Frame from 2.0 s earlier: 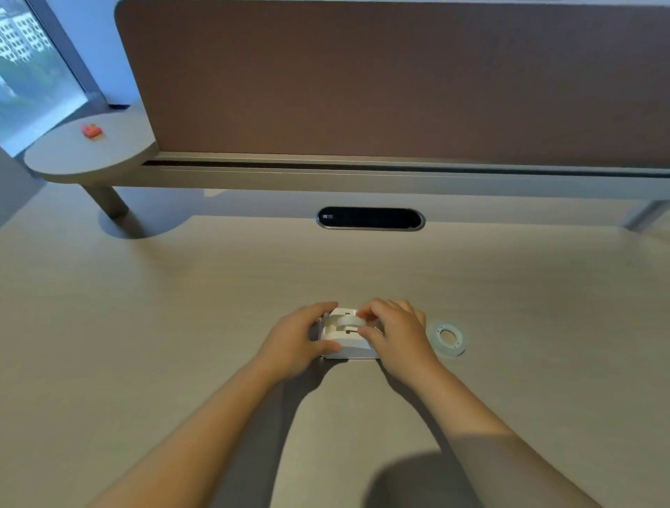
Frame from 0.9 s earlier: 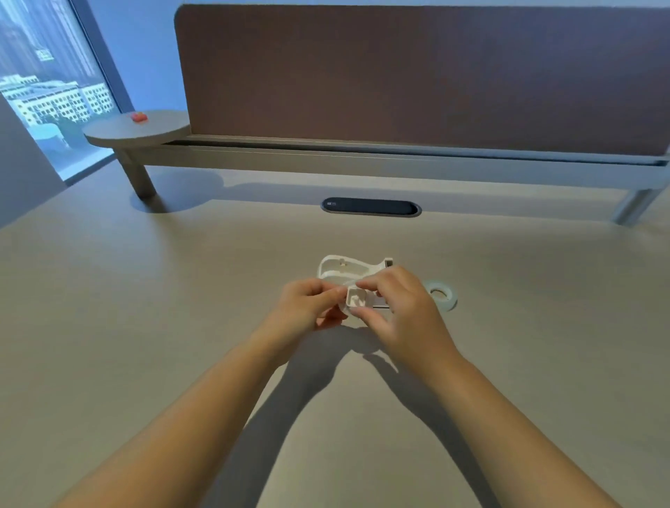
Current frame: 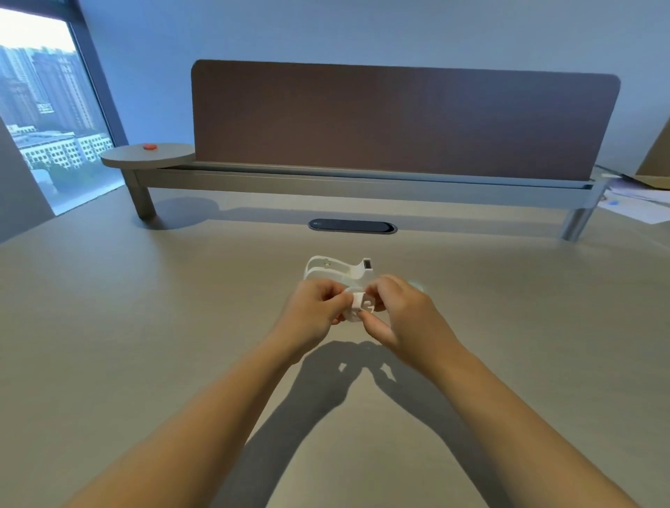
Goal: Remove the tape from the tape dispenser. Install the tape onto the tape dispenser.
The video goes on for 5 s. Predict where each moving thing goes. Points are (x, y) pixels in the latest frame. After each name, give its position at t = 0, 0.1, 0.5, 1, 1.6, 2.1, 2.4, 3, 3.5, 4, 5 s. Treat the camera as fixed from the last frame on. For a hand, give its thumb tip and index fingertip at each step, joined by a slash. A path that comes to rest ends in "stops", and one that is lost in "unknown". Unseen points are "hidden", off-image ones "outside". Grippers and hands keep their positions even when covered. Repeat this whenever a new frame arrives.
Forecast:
white empty tape ring: (350, 305) (350, 306) (354, 334) hidden hidden (355, 334) stops
small white dispenser spindle: (362, 303) (362, 304) (402, 305) (453, 303) (443, 291) (371, 288) (370, 290) (367, 298) (366, 298) (369, 297) (356, 289)
clear tape roll: (417, 286) (417, 286) (417, 286) (415, 292) (403, 286) (356, 292) (360, 292) (360, 303) (360, 302) (369, 296) (356, 291)
left hand: (353, 289)/(360, 307) (353, 292)/(356, 309) (348, 310)/(350, 312) (404, 293)/(407, 276) (403, 278)/(409, 286) (353, 283)/(366, 291) (357, 284)/(371, 292) (357, 287)/(367, 300) (359, 283)/(364, 298) (366, 286)/(376, 289) (352, 280)/(360, 279)
right hand: (357, 306)/(361, 296) (356, 305)/(360, 295) (400, 301)/(402, 295) (450, 304)/(450, 292) (441, 290)/(443, 284) (366, 290)/(369, 280) (367, 292)/(367, 277) (365, 304)/(363, 290) (359, 303)/(356, 289) (374, 291)/(365, 289) (380, 277)/(371, 264)

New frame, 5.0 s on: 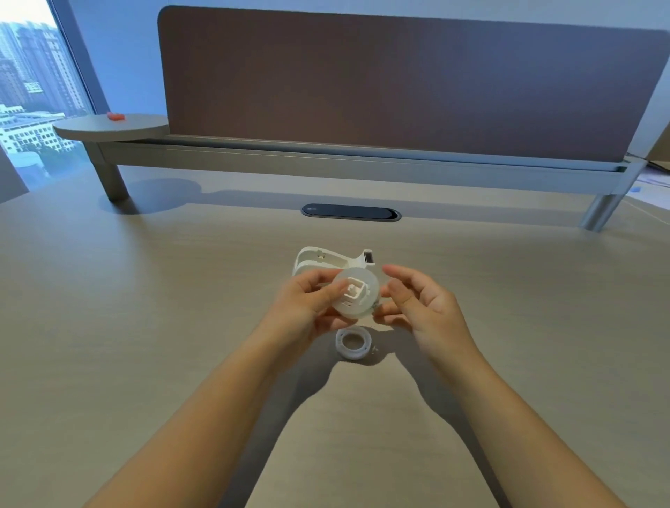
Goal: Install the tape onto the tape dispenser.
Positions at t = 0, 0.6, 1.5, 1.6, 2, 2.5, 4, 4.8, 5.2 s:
small white dispenser spindle: (355, 290) (363, 300) (319, 253) (320, 253) (322, 261) stops
clear tape roll: (355, 292) (366, 298) (320, 247) (321, 247) (323, 254) stops
left hand: (350, 279)/(361, 278) (358, 285)/(365, 270) (316, 239)/(320, 234) (316, 239)/(321, 233) (321, 249)/(324, 245) (317, 240)/(322, 249) (313, 261)/(310, 244) stops
right hand: (385, 276)/(375, 259) (366, 302)/(365, 296) (329, 274)/(340, 243) (329, 271)/(340, 243) (329, 272)/(339, 247) (329, 272)/(339, 248) (337, 227)/(342, 241) (347, 247)/(350, 256) (330, 239)/(351, 253)

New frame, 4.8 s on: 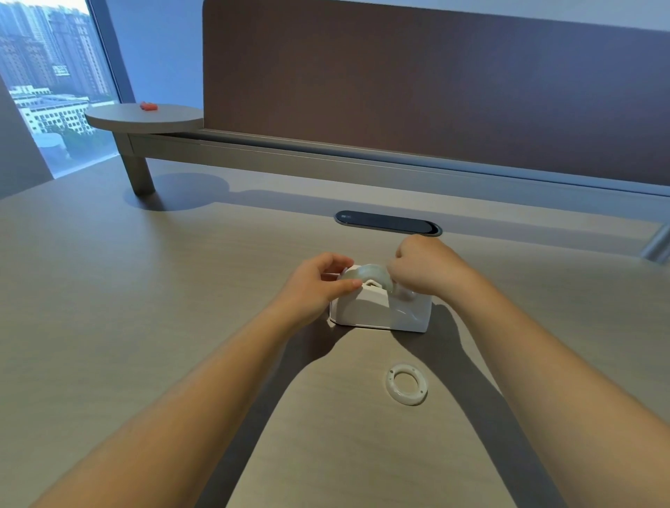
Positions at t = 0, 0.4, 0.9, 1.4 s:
right hand: (397, 268)/(403, 281) (380, 259)/(407, 277) (417, 273)/(450, 286) (415, 284)/(425, 308)

